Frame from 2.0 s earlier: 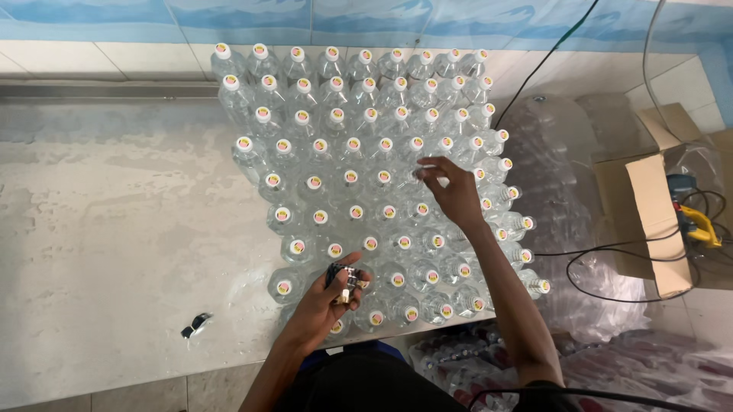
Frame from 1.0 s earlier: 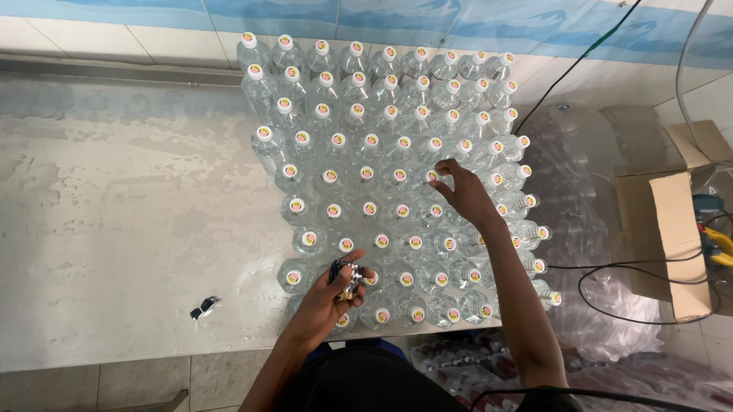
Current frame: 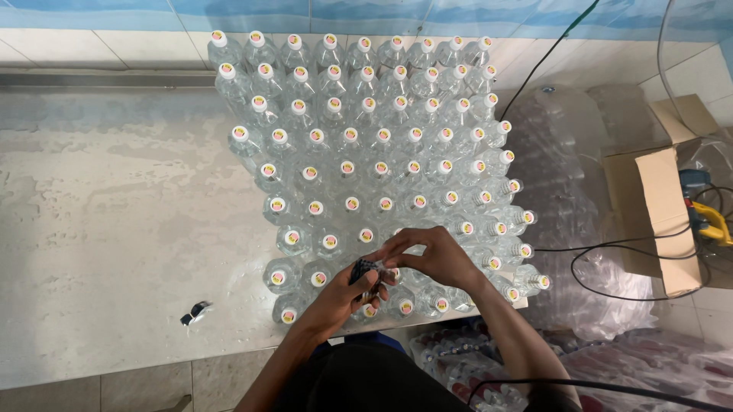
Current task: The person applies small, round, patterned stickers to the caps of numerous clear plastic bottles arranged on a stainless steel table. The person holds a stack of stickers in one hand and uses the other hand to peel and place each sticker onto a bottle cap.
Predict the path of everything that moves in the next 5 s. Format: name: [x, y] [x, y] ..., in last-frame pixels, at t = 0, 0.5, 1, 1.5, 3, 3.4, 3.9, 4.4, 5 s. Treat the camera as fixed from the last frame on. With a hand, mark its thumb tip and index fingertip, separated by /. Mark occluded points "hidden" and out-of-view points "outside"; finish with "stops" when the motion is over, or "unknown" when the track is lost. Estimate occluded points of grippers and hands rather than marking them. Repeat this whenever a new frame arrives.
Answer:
stack of black patterned stickers: [366, 277] [352, 280] [352, 280] [352, 277] [370, 282] [376, 279] [398, 269] [413, 277] [396, 277]
small clear patterned sticker: [381, 263] [448, 151] [447, 166] [447, 166] [447, 166] [447, 166] [447, 166] hidden hidden
small clear patterned sticker: hidden hidden hidden hidden hidden hidden hidden [429, 268] [511, 139]
left hand: [374, 271]/[386, 253] [359, 271]/[366, 251] [357, 271]/[364, 252] [350, 267]/[365, 249] [373, 270]/[382, 256] [381, 268]/[389, 253] [404, 258]/[414, 243] [423, 268]/[437, 263] [402, 265]/[409, 251]
right hand: [386, 269]/[381, 254] [450, 152]/[448, 145] [443, 174]/[447, 165] [418, 197]/[420, 189] [491, 158]/[484, 151] [476, 172]/[481, 167] [419, 266]/[420, 246] [432, 269]/[424, 256] [517, 142]/[512, 133]

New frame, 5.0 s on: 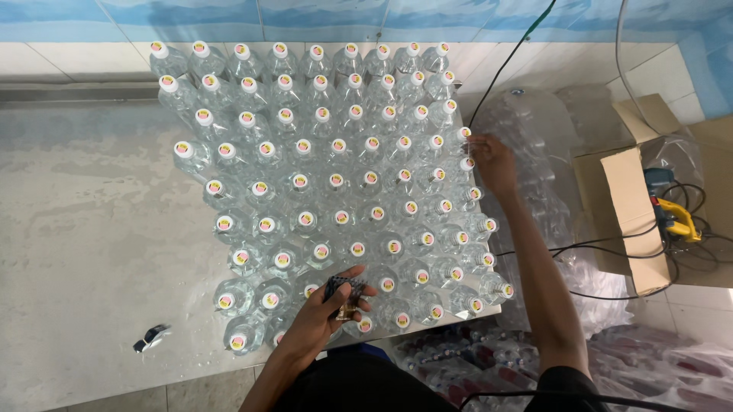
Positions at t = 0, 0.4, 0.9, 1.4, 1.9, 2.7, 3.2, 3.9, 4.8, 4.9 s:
stack of black patterned stickers: [345, 296] [346, 294] [350, 293] [338, 301] [288, 332] outside outside outside [112, 375] [131, 374]
small clear patterned sticker: [467, 147] [472, 152] [470, 167] [469, 163] [463, 178] hidden hidden hidden hidden hidden
left hand: [349, 285]/[361, 268] [349, 282]/[362, 266] [351, 282]/[363, 267] [342, 290]/[354, 274] [282, 328]/[310, 301] outside outside outside [98, 377]/[139, 322] [124, 376]/[165, 323]
right hand: [475, 149]/[469, 140] [481, 150]/[477, 143] [467, 173]/[474, 163] [464, 172]/[469, 152] [475, 182]/[483, 156] [159, 289]/[184, 260] [126, 272]/[162, 236] [30, 345]/[15, 352] [105, 390]/[91, 374] [132, 378]/[132, 367]

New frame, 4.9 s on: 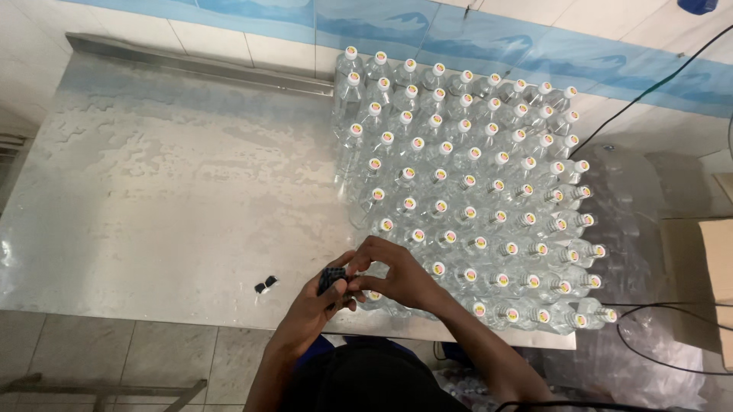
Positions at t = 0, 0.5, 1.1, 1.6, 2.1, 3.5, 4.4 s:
stack of black patterned stickers: [334, 284] [346, 261] [264, 256] [269, 244] [303, 223] [314, 220] [347, 218]
small clear patterned sticker: hidden [359, 245] [350, 112] [353, 125] stops
left hand: [343, 280]/[353, 255] [352, 250]/[366, 237] [263, 242]/[281, 232] [268, 230]/[287, 223] [303, 208]/[319, 202] [315, 205]/[330, 200] [353, 206]/[367, 201]
right hand: [349, 282]/[349, 274] [362, 246]/[355, 237] [355, 110]/[354, 104] [356, 134]/[363, 130] [341, 146]/[350, 132] [388, 139]/[390, 130] [358, 210]/[357, 195]

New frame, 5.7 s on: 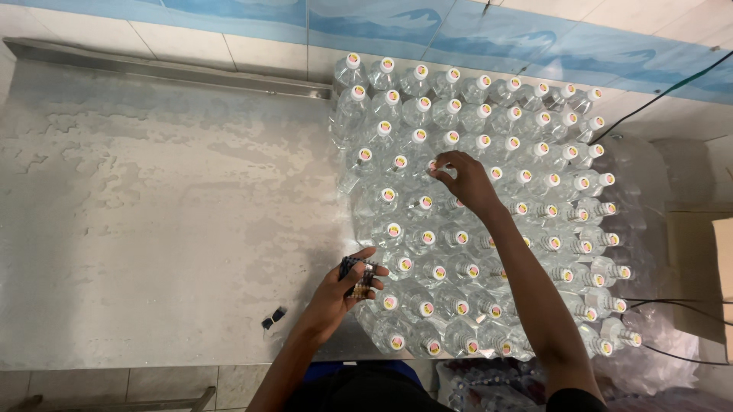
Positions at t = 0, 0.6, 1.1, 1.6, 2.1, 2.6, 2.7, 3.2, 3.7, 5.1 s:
stack of black patterned stickers: [359, 277] [374, 263] [386, 268] [367, 276] [363, 280] [369, 280] [368, 282] [292, 251] [393, 262] [581, 295]
small clear patterned sticker: hidden hidden [418, 238] [468, 162] [468, 165] [465, 168] stops
left hand: [361, 266]/[373, 249] [378, 252]/[390, 239] [392, 257]/[403, 245] [371, 264]/[380, 250] [367, 267]/[377, 255] [373, 269]/[381, 254] [371, 270]/[381, 256] [279, 244]/[302, 222] [398, 259]/[412, 236] [609, 311]/[594, 262]
right hand: [432, 174]/[436, 169] [409, 232]/[409, 215] [418, 240]/[416, 227] [472, 161]/[468, 149] [476, 166]/[472, 158] [460, 175]/[468, 151] [460, 174]/[462, 160] [466, 181]/[466, 150] [440, 264]/[440, 243] [501, 167]/[496, 157]

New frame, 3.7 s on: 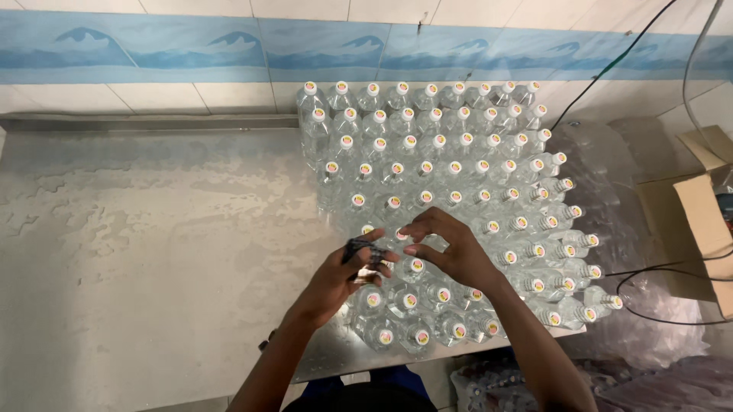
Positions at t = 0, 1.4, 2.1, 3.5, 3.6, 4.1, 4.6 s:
stack of black patterned stickers: [363, 256] [531, 257] [655, 361] [480, 307] [467, 309] [431, 319] [421, 320]
small clear patterned sticker: hidden hidden hidden [507, 288] [506, 261] [489, 161] [490, 169]
left hand: [365, 251]/[380, 231] [554, 264]/[540, 226] [673, 374]/[698, 365] [489, 298]/[489, 283] [474, 296]/[468, 279] [434, 307]/[430, 288] [423, 307]/[422, 290]
right hand: [405, 251]/[402, 232] [460, 162]/[454, 155] [449, 178]/[447, 163] [499, 286]/[491, 276] [495, 258]/[487, 248] [484, 160]/[480, 152] [482, 180]/[484, 173]

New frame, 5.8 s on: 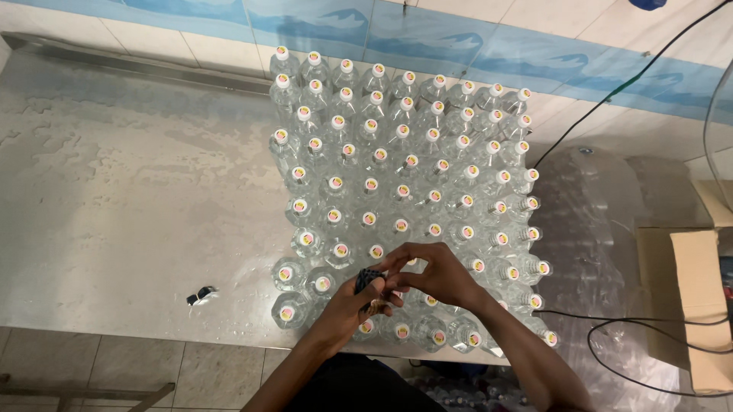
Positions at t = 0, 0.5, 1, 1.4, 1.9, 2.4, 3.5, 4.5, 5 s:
stack of black patterned stickers: [371, 287] [361, 296] [297, 315] [307, 323] [309, 332] [320, 331] [389, 328] [395, 329] [384, 329]
small clear patterned sticker: [387, 277] [436, 200] [473, 166] [473, 174] stops
left hand: [380, 280]/[399, 276] [365, 282]/[378, 266] [292, 302]/[305, 281] [303, 310]/[316, 289] [305, 321]/[316, 299] [316, 319]/[329, 296] [396, 319]/[409, 307] [398, 317]/[407, 302] [386, 317]/[395, 300]
right hand: [386, 283]/[382, 269] [443, 197]/[438, 197] [481, 164]/[478, 159] [470, 178]/[484, 170] [467, 184]/[470, 169] [466, 185]/[466, 168] [400, 327]/[385, 310] [520, 165]/[519, 158] [506, 177]/[509, 170]

